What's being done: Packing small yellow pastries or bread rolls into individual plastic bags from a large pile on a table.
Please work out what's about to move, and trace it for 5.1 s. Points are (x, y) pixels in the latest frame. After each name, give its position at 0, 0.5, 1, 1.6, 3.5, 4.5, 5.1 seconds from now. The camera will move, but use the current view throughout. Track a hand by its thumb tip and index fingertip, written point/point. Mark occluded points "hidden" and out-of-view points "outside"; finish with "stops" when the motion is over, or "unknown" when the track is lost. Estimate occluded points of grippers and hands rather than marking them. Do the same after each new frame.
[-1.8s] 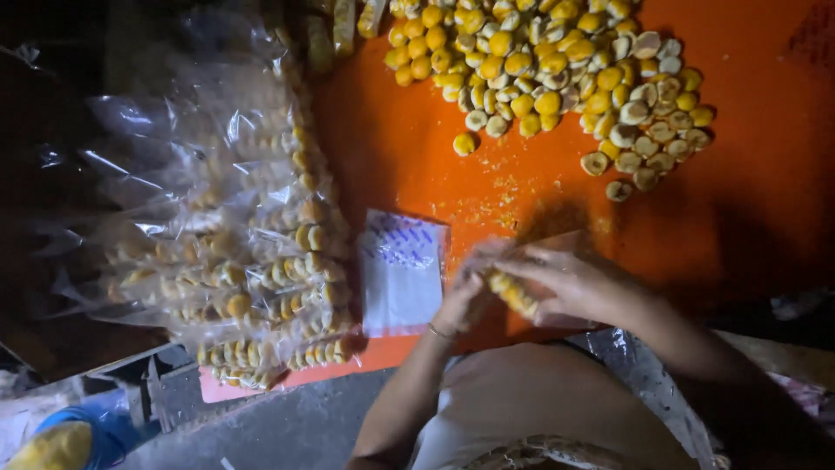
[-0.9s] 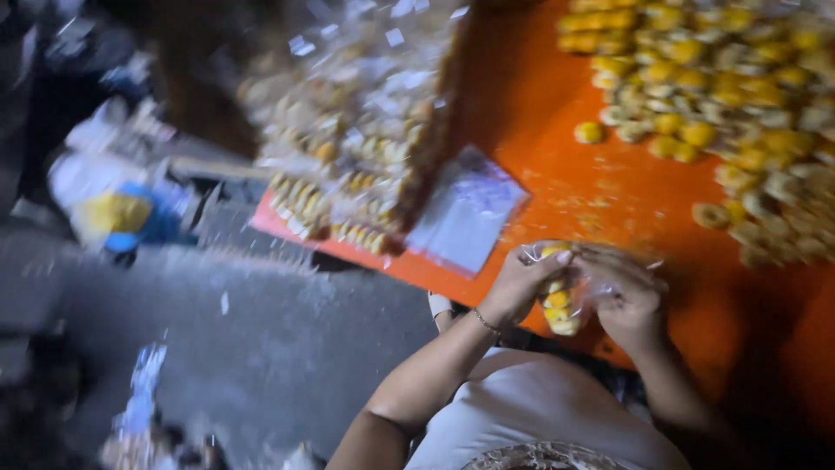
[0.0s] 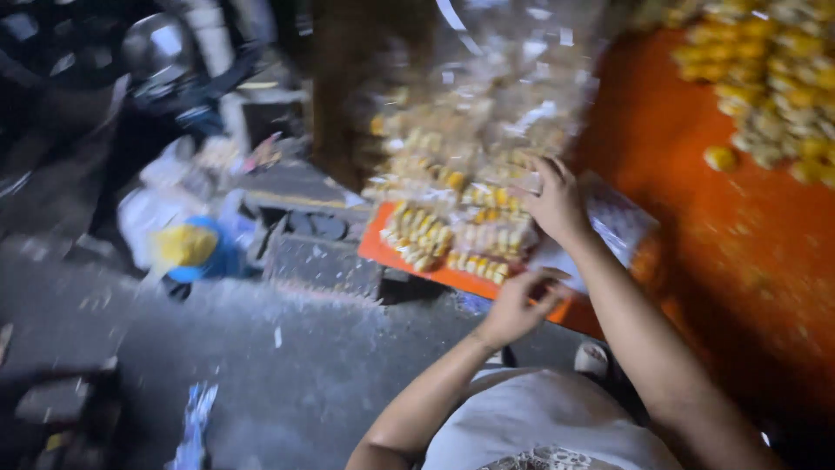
clear plastic bag: hidden (588, 227) (734, 342) (730, 354) hidden hidden (709, 359)
handful of yellow pastries: hidden hidden hidden hidden (829, 240) outside outside
left hand: (559, 288)/(563, 277) (585, 266)/(581, 267) (700, 295)/(701, 309) (676, 324)/(696, 320) unknown
right hand: (523, 188)/(530, 160) (594, 271)/(594, 239) (803, 313)/(795, 309) outside (818, 240)/outside outside outside

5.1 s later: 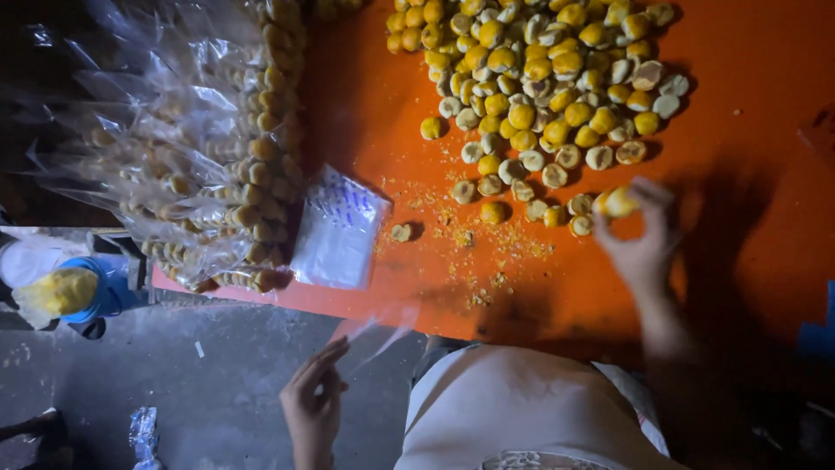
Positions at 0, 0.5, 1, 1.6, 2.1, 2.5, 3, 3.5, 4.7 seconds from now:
clear plastic bag: (378, 334) (431, 342) (460, 328) (463, 264) (431, 273) (403, 280) (436, 308) (293, 308) (234, 244)
handful of yellow pastries: (618, 201) (551, 217) (522, 214) (464, 262) (418, 280) (378, 297) (430, 318) (290, 320) hidden
left hand: (330, 365)/(348, 347) (388, 356)/(413, 327) (430, 334)/(442, 308) (460, 258)/(467, 249) (436, 297)/(443, 259) (370, 261)/(375, 267) (414, 267)/(417, 266) (237, 306)/(252, 297) (327, 244)/(326, 228)
right hand: (600, 207)/(631, 190) (545, 227)/(549, 214) (521, 224)/(522, 207) (475, 286)/(454, 248) (433, 322)/(431, 277) (444, 258)/(440, 238) (422, 290)/(416, 279) (309, 318)/(305, 280) (345, 234)/(338, 232)

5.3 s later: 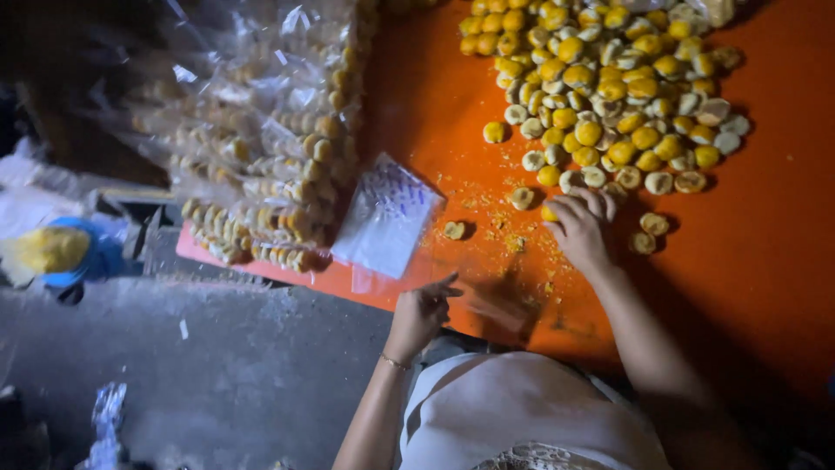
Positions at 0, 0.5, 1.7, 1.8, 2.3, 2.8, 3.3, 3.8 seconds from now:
clear plastic bag: (496, 307) (484, 336) (522, 266) (522, 263) (534, 299) (505, 283) (445, 289) (312, 267)
handful of yellow pastries: (552, 211) (450, 225) (554, 230) (526, 256) (528, 307) (490, 310) (447, 315) (318, 275)
small round pastry: hidden hidden hidden (598, 201) (598, 201) (564, 233) (392, 309) (276, 289)
left hand: (446, 305)/(464, 296) (446, 348)/(464, 324) (516, 254)/(520, 253) (518, 256)/(520, 255) (498, 268)/(490, 227) (469, 265)/(479, 261) (407, 281)/(413, 283) (244, 314)/(251, 300)
right hand: (541, 218)/(546, 196) (452, 235)/(446, 226) (541, 245)/(567, 205) (515, 274)/(518, 232) (523, 317)/(508, 268) (571, 242)/(576, 226) (533, 264)/(541, 231) (345, 251)/(328, 257)

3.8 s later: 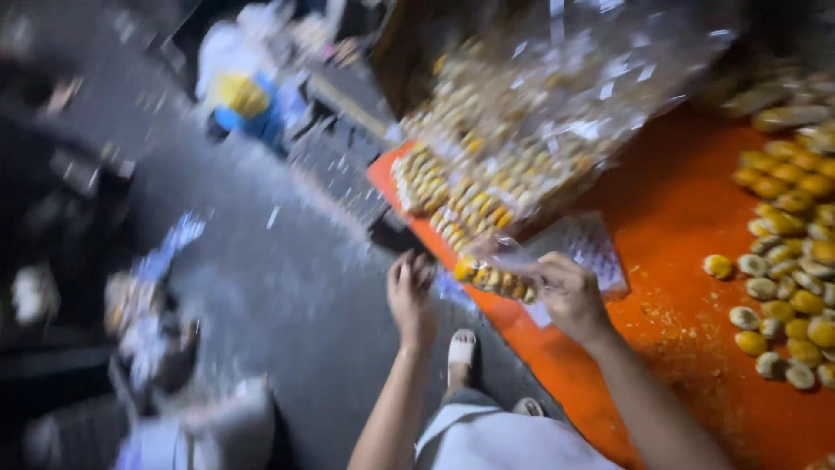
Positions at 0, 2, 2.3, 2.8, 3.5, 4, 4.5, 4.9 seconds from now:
clear plastic bag: hidden hidden (643, 453) (599, 436) (579, 358) (551, 347) (563, 350) (599, 415)
handful of yellow pastries: hidden hidden hidden hidden (671, 294) (689, 292) (731, 445) (686, 387)
left hand: (409, 264)/(415, 255) (609, 377)/(598, 379) (661, 437)/(661, 431) (588, 381)/(570, 386) (546, 321)/(571, 330) (529, 310)/(546, 321) (544, 318)/(562, 322) (585, 380)/(599, 376)
right hand: (540, 279)/(527, 275) (618, 410)/(644, 377) (645, 433)/(652, 431) (639, 439)/(633, 432) (651, 298)/(676, 290) (675, 298)/(695, 287) (700, 436)/(744, 451) (666, 386)/(705, 387)

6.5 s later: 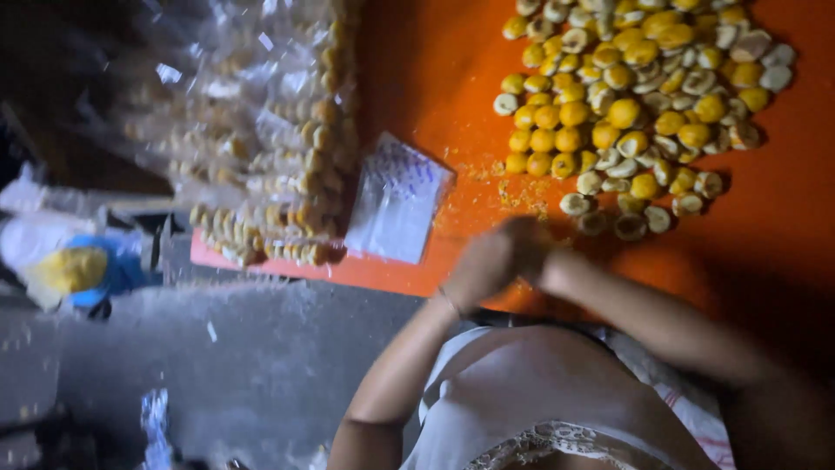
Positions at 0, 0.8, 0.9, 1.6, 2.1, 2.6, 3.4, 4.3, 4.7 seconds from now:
clear plastic bag: hidden (534, 240) (541, 260) (441, 133) outside hidden hidden outside outside
clear plastic bag: hidden hidden hidden hidden hidden (401, 194) (500, 278) (475, 265) (464, 254)
handful of yellow pastries: hidden (501, 259) (519, 269) hidden hidden hidden hidden outside outside
small round pastry: (592, 223) (609, 223) (562, 235) hidden hidden hidden hidden hidden hidden
handful of yellow pastries: hidden hidden hidden hidden hidden hidden hidden (491, 168) (509, 185)
left hand: (523, 246)/(530, 220) (497, 210)/(508, 230) (516, 216)/(533, 236) (398, 125)/(410, 124) outside (407, 215)/(392, 216) (461, 301)/(471, 291) (434, 254)/(453, 247) (434, 245)/(452, 239)
right hand: (518, 267)/(518, 252) (590, 241)/(609, 225) (570, 251)/(580, 236) (523, 204)/(507, 162) (576, 220)/(579, 208) (576, 249)/(569, 226) (512, 235)/(513, 233) (489, 176)/(488, 165) (506, 201)/(510, 178)

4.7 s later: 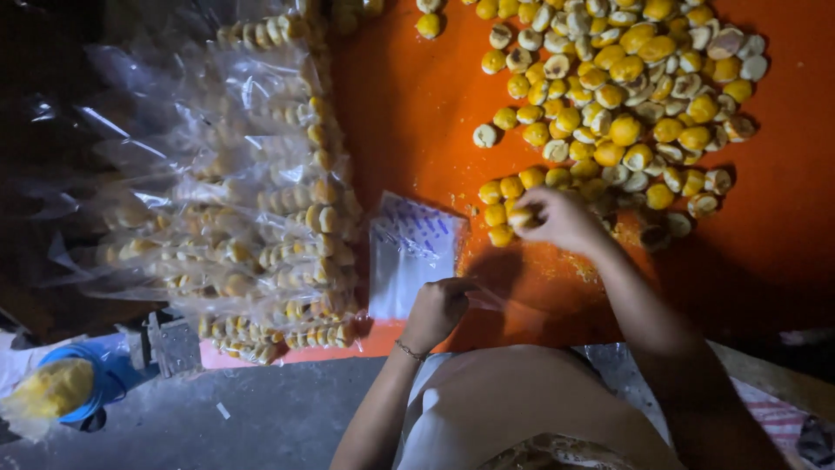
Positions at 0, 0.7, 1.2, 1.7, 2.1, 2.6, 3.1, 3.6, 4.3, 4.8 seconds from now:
clear plastic bag: (498, 300) (549, 326) (592, 331) (565, 335) (542, 338) (488, 289) (427, 305) (433, 287) (492, 272) (512, 295)
handful of yellow pastries: (523, 217) (548, 238) (607, 235) (566, 300) (531, 354) (480, 315) (418, 327) (421, 304) (468, 293) (503, 309)
small round pastry: hidden (575, 207) (575, 207) (575, 207) (575, 207) (575, 207) (575, 207) (575, 207) (570, 207) (499, 262)
left hand: (465, 298)/(481, 287) (502, 329)/(518, 315) (549, 343)/(554, 322) (600, 319)/(607, 288) (495, 323)/(510, 309) (452, 283)/(466, 288) (397, 296)/(410, 309) (399, 269)/(411, 274) (447, 260)/(459, 260) (483, 250)/(484, 236)
right hand: (524, 234)/(521, 209) (549, 241)/(549, 226) (601, 244)/(611, 231) (570, 334)/(542, 301) (546, 366)/(507, 329) (531, 232)/(531, 223) (461, 271)/(457, 257) (477, 270)/(470, 258) (566, 211)/(567, 203) (506, 270)/(505, 267)

